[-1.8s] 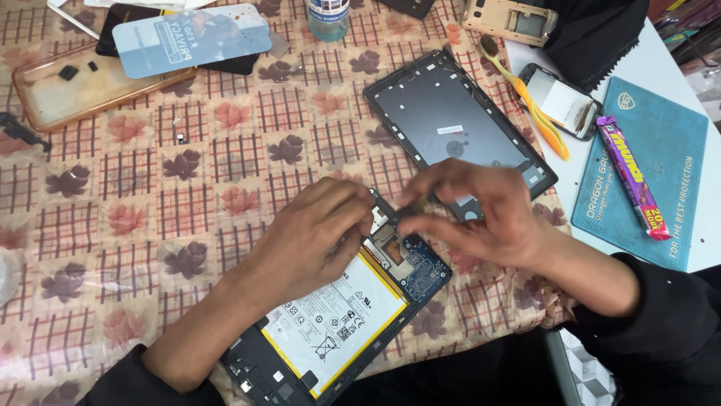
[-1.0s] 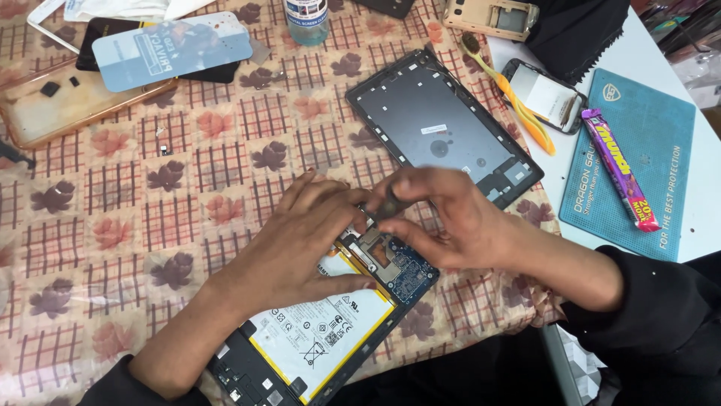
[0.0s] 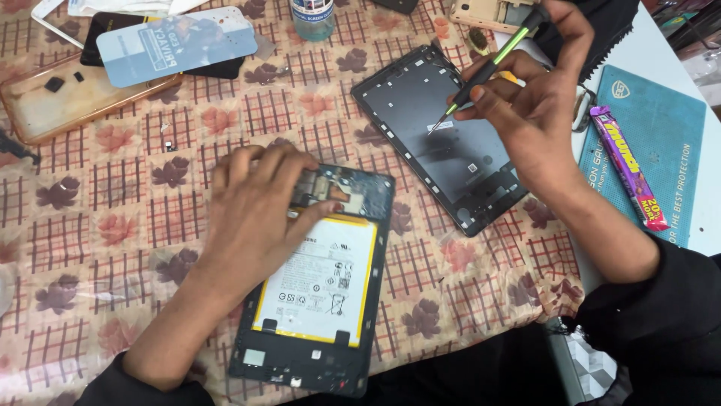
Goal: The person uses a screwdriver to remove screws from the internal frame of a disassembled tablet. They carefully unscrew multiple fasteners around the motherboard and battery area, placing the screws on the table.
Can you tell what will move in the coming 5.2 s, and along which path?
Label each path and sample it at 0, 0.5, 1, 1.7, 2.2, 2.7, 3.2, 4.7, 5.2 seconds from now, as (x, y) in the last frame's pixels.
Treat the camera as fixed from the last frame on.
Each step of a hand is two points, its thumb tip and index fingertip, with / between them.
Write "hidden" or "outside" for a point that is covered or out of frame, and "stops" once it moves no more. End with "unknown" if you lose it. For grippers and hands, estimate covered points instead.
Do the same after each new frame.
green and black screwdriver: (491, 65) (457, 89) (453, 94) (452, 95) (452, 101) (465, 89) (536, 41) (429, 170) (417, 217)
opened tablet with exposed battery: (315, 280) (317, 263) (317, 263) (316, 261) (318, 260) (320, 263) (318, 264) (291, 270) (291, 275)
left hand: (334, 207)/(308, 168) (307, 192)/(275, 169) (303, 189)/(278, 178) (273, 178)/(286, 137) (347, 251)/(311, 140) (349, 245)/(312, 146) (302, 190)/(288, 133) (351, 293)/(373, 234) (365, 284)/(381, 252)
right hand: (481, 87)/(554, 15) (447, 109)/(501, 45) (446, 118)/(492, 49) (448, 116)/(492, 49) (448, 123)/(489, 50) (454, 108)/(511, 42) (517, 60)/outside (425, 198)/(448, 114) (416, 249)/(428, 179)

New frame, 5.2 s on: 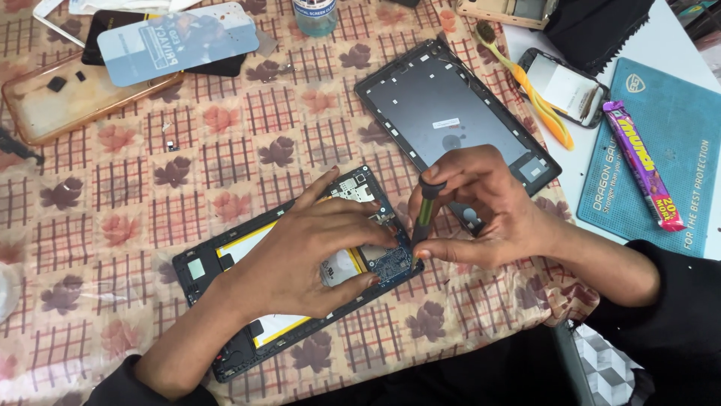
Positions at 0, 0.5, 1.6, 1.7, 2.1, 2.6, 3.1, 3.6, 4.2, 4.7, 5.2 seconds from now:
green and black screwdriver: (425, 214) (426, 216) (426, 249) (432, 252) (444, 253) (436, 244) (430, 245) (439, 233) (468, 104) (430, 159) (427, 189)
dark gray tablet back cover: (456, 133) (456, 133) (456, 133) (456, 133) (456, 133) (456, 133) (456, 133) (456, 133) (456, 133) (440, 184) (432, 183)
left hand: (372, 282)/(389, 250) (372, 284)/(388, 258) (389, 266)/(392, 246) (399, 263)/(399, 243) (401, 271)/(407, 258) (398, 274)/(403, 262) (393, 276)/(406, 257) (400, 280)/(400, 266) (393, 245)/(397, 234) (396, 241)/(399, 230) (396, 241)/(389, 230)
right hand: (424, 246)/(437, 176) (424, 247)/(436, 176) (435, 269)/(438, 241) (443, 266)/(451, 241) (444, 272)/(472, 242) (450, 280)/(467, 227) (450, 279)/(464, 227) (457, 240)/(473, 201) (470, 109)/(509, 50) (443, 153)/(447, 96) (420, 235)/(409, 219)

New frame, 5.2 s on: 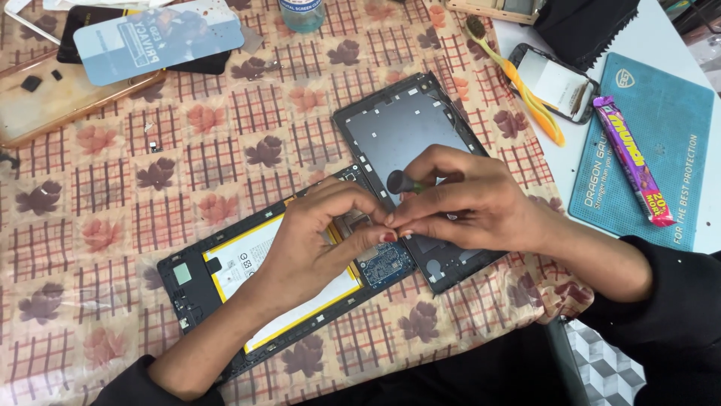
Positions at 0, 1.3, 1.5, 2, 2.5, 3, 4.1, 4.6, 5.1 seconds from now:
green and black screwdriver: (419, 186) (427, 182) (421, 188) (420, 186) (402, 192) (405, 188) (414, 183) (430, 170) (411, 169)
left hand: (388, 239)/(381, 228) (357, 209)/(361, 197) (359, 213)/(363, 201) (360, 212)/(363, 202) (360, 219)/(368, 206) (367, 232)/(376, 218) (374, 237)/(375, 221) (371, 239)/(375, 226) (369, 229)/(369, 209)
right hand: (412, 232)/(401, 217) (429, 202)/(479, 148) (424, 208)/(469, 155) (424, 202)/(470, 154) (415, 206)/(429, 161) (410, 206)/(435, 152) (419, 201)/(452, 144) (432, 182)/(467, 117) (409, 195)/(392, 189)

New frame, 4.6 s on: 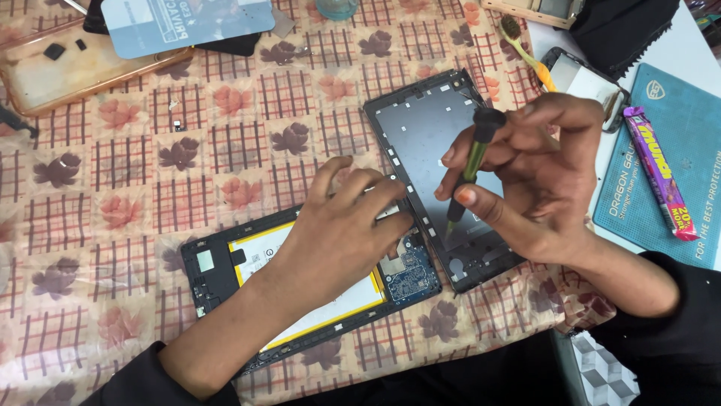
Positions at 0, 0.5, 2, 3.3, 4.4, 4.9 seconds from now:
green and black screwdriver: (467, 175) (442, 172) (454, 190) (439, 230) (449, 220) (456, 217)
left hand: (393, 240)/(398, 227) (392, 230)/(394, 210) (395, 234)/(405, 204) (398, 240)/(402, 215) (398, 248)/(409, 236) (400, 250)/(406, 243)
right hand: (466, 187)/(516, 123) (437, 198)/(421, 191) (452, 212)/(490, 134) (443, 254)/(468, 218) (449, 237)/(491, 184) (467, 228)/(504, 189)

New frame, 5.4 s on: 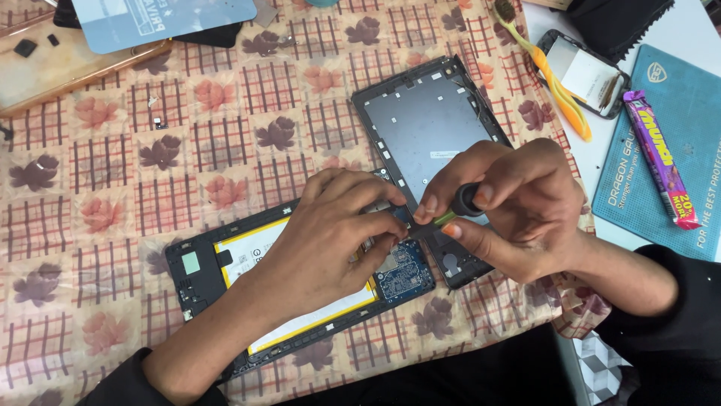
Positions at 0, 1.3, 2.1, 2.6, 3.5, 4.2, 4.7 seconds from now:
green and black screwdriver: (442, 218) (451, 217) (445, 230) (438, 217) (437, 209) (445, 189) (450, 192)
left hand: (393, 249)/(395, 243) (380, 246)/(395, 228) (390, 254)/(397, 233) (388, 249)/(394, 238) (389, 248)/(389, 236) (378, 249)/(390, 224) (375, 250)/(386, 228)
right hand: (454, 232)/(487, 191) (454, 237)/(505, 187) (441, 268)/(476, 215) (444, 243)/(483, 194) (438, 234)/(475, 177) (444, 215)/(485, 147) (446, 215)/(487, 148)

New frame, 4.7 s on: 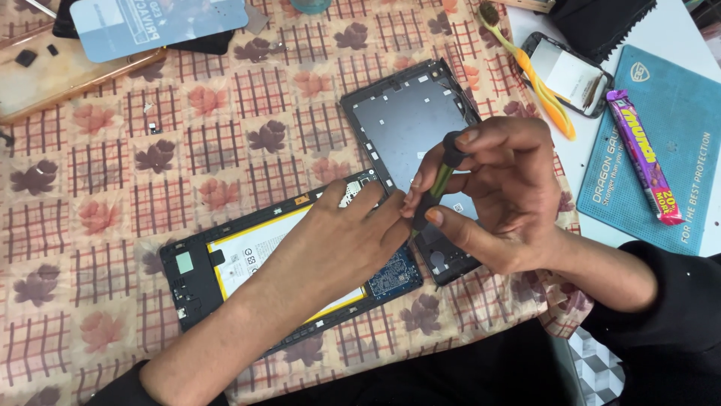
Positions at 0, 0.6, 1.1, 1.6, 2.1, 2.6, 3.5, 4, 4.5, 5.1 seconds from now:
green and black screwdriver: (435, 189) (430, 211) (433, 214) (452, 197) (437, 183) (442, 191) (441, 142) (431, 151) (427, 153) (409, 156)
left hand: (367, 249)/(377, 228) (382, 253)/(381, 235) (380, 259)/(385, 250) (388, 259)/(383, 244) (386, 223)/(392, 213) (390, 218)/(396, 208) (354, 201)/(364, 167) (340, 204)/(366, 175) (343, 202)/(367, 174) (350, 211)/(373, 182)
right hand: (433, 213)/(466, 147) (423, 237)/(460, 181) (426, 240)/(465, 183) (445, 222)/(480, 175) (408, 217)/(408, 202) (415, 219)/(416, 210) (437, 172)/(456, 132) (422, 173)/(468, 120) (413, 174)/(458, 118) (403, 189)/(440, 129)

